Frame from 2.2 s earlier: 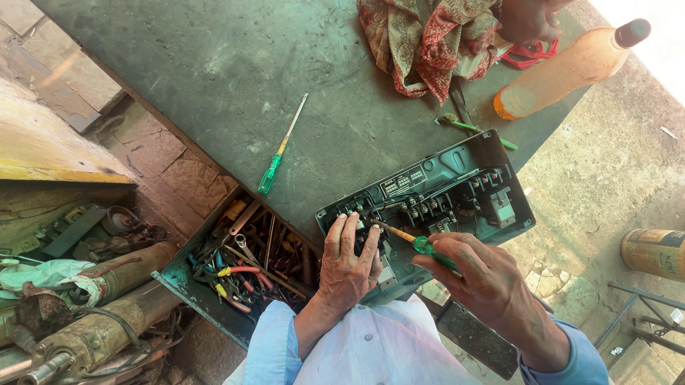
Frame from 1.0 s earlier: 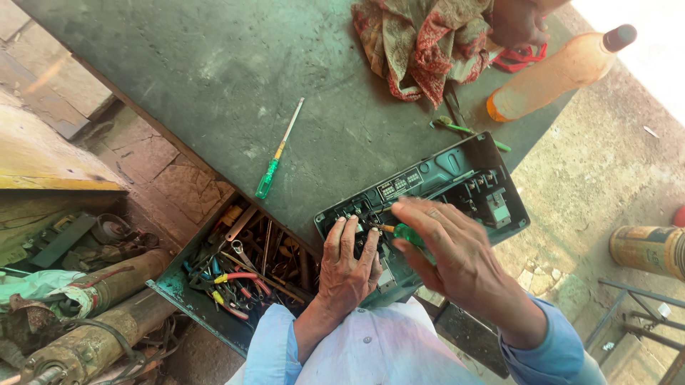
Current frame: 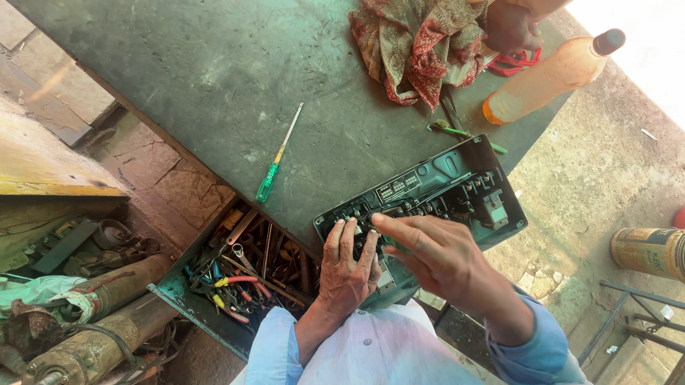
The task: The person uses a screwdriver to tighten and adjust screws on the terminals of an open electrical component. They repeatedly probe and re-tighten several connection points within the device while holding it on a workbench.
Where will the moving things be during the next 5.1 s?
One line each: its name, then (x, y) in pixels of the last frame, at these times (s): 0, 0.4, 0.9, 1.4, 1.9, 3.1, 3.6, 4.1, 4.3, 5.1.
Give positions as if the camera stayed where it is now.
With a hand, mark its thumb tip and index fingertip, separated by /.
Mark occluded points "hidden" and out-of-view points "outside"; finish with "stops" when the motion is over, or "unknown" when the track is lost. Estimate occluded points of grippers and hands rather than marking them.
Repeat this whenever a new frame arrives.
left hand: (373, 255)/(371, 229) (373, 254)/(372, 229) (373, 255)/(373, 229) (374, 256)/(372, 229) (373, 256)/(372, 230) (372, 258)/(370, 231) (373, 256)/(373, 231) (372, 248)/(370, 230) (373, 236)/(374, 222) (366, 231)/(369, 223)
right hand: (380, 251)/(383, 213) (384, 249)/(391, 207) (386, 251)/(394, 211) (394, 245)/(398, 206) (396, 254)/(390, 222) (392, 259)/(384, 234) (396, 251)/(391, 225) (392, 259)/(386, 235) (396, 274)/(391, 253) (387, 244)/(399, 254)

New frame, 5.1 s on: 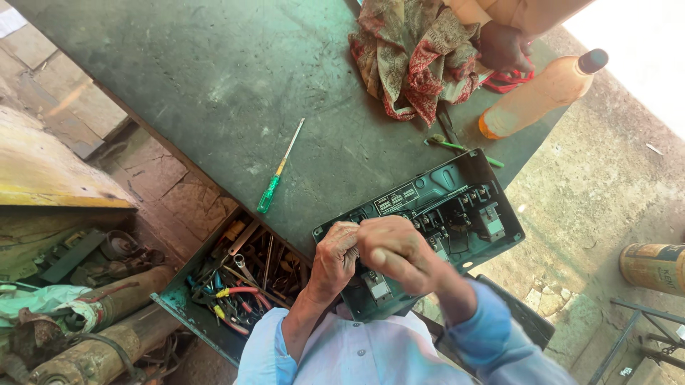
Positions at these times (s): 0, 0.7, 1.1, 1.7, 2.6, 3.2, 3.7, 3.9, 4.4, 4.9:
green-handled screwdriver with yellow-sleeved shaft: hidden hidden hidden hidden hidden hidden hidden (401, 247) (473, 274) (456, 276)
left hand: (362, 240)/(365, 232) (357, 247)/(363, 240) (358, 246)/(363, 240) (362, 236)/(364, 228) (358, 235)/(365, 227) (358, 237)/(365, 228) (366, 236)/(369, 231) (371, 239)/(373, 233) (405, 246)/(402, 214) (414, 244)/(403, 216)
right hand: (377, 253)/(391, 263) (376, 262)/(389, 267) (378, 260)/(393, 268) (380, 249)/(397, 253) (373, 253)/(390, 257) (381, 253)/(395, 259) (406, 236)/(404, 259) (413, 251)/(409, 252) (486, 296)/(491, 275) (462, 305)/(463, 283)

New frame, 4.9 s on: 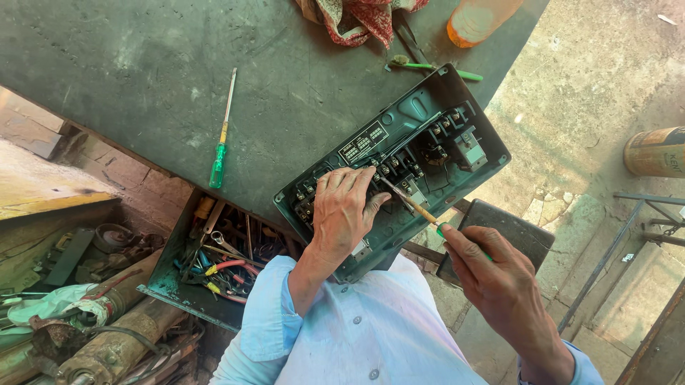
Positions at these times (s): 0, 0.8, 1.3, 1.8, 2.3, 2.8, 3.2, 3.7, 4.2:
green-handled screwdriver with yellow-sleeved shaft: (436, 222) (428, 222) (432, 222) (424, 224) (422, 221) (419, 219) (425, 218) (428, 215) (426, 211)
right hand: (446, 252)/(443, 229) (444, 254)/(436, 226) (442, 249)/(441, 224) (458, 251)/(429, 226) (459, 253)/(428, 225) (446, 244)/(429, 219) (430, 240)/(437, 218) (432, 241)/(440, 218) (455, 231)/(442, 209)

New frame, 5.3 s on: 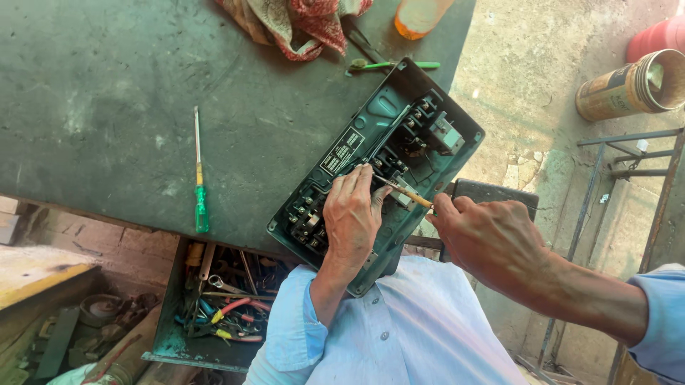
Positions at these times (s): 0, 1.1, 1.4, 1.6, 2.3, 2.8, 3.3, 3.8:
green-handled screwdriver with yellow-sleeved shaft: (428, 204) (430, 202) (426, 202) (426, 200) (428, 200) (440, 204) (441, 213) (437, 208)
left hand: (388, 187)/(368, 164) (388, 183)/(371, 162) (389, 183)/(371, 162) (387, 185)/(371, 162) (389, 186)/(372, 163) (389, 197)/(370, 167) (383, 211)/(393, 187) (382, 209)/(393, 188)
right hand: (439, 224)/(449, 211) (447, 222)/(447, 200) (460, 214)/(442, 193) (453, 211)/(451, 199) (455, 209)/(463, 198) (442, 217)/(466, 219) (478, 233)/(451, 205) (477, 230)/(446, 203)

